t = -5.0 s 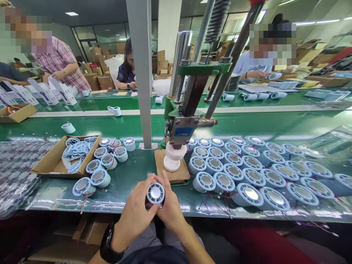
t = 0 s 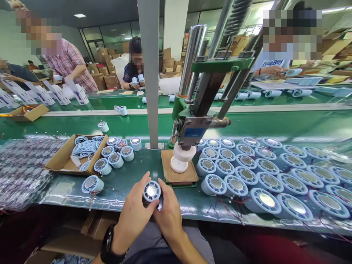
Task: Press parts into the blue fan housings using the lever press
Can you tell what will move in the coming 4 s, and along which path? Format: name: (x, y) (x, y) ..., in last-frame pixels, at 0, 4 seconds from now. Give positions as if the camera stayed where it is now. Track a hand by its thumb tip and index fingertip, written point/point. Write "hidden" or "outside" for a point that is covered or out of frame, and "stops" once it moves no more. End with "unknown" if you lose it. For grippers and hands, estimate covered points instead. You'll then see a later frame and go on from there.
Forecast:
left hand: (151, 198)/(150, 173) (137, 190)/(136, 181)
right hand: (157, 198)/(158, 180) (153, 178)/(156, 168)

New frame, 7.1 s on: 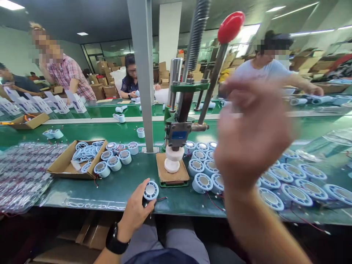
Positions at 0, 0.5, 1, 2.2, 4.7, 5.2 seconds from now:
press lever with red knob: (215, 73) (215, 73) (215, 73) (211, 78) stops
left hand: (151, 199)/(150, 181) (149, 200)/(149, 181) (151, 198)/(144, 177) unknown
right hand: (207, 116)/(198, 92) (150, 192)/(144, 177) unknown

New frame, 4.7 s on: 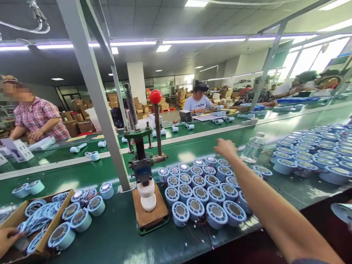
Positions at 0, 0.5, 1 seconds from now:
blue slotted ring: hidden (76, 260) (115, 252)

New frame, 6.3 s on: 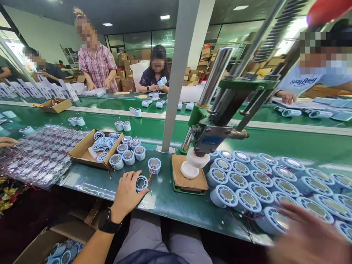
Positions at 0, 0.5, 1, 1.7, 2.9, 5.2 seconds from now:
press lever with red knob: (278, 73) (278, 73) (278, 73) (278, 73) (306, 151) (286, 65)
blue fan housing: (155, 166) (160, 181) (165, 193) (168, 174) (190, 164) hidden
blue slotted ring: (141, 183) (140, 183) (166, 190) (170, 172) hidden hidden
left hand: (142, 188)/(142, 171) (142, 187)/(140, 172) (165, 198)/(168, 175) (172, 182)/(171, 167) (196, 173)/(190, 151) (122, 141)/(124, 137)

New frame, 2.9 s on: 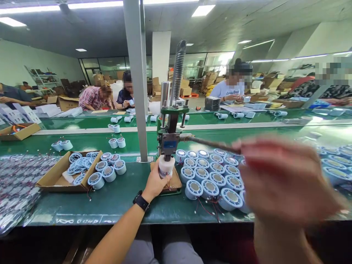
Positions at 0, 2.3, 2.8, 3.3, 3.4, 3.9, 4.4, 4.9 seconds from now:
press lever with red knob: (215, 144) (196, 97) stops
blue fan housing: (166, 169) hidden (317, 208) hidden hidden hidden hidden hidden
blue fan housing: hidden (122, 180) (122, 180) (122, 180) (122, 180) (140, 190) (154, 206) (146, 204)
blue slotted ring: hidden hidden hidden (123, 201) (122, 200) (123, 201) (123, 200) (146, 202)
left hand: (170, 176)/(164, 158) (101, 158)/(102, 154) unknown

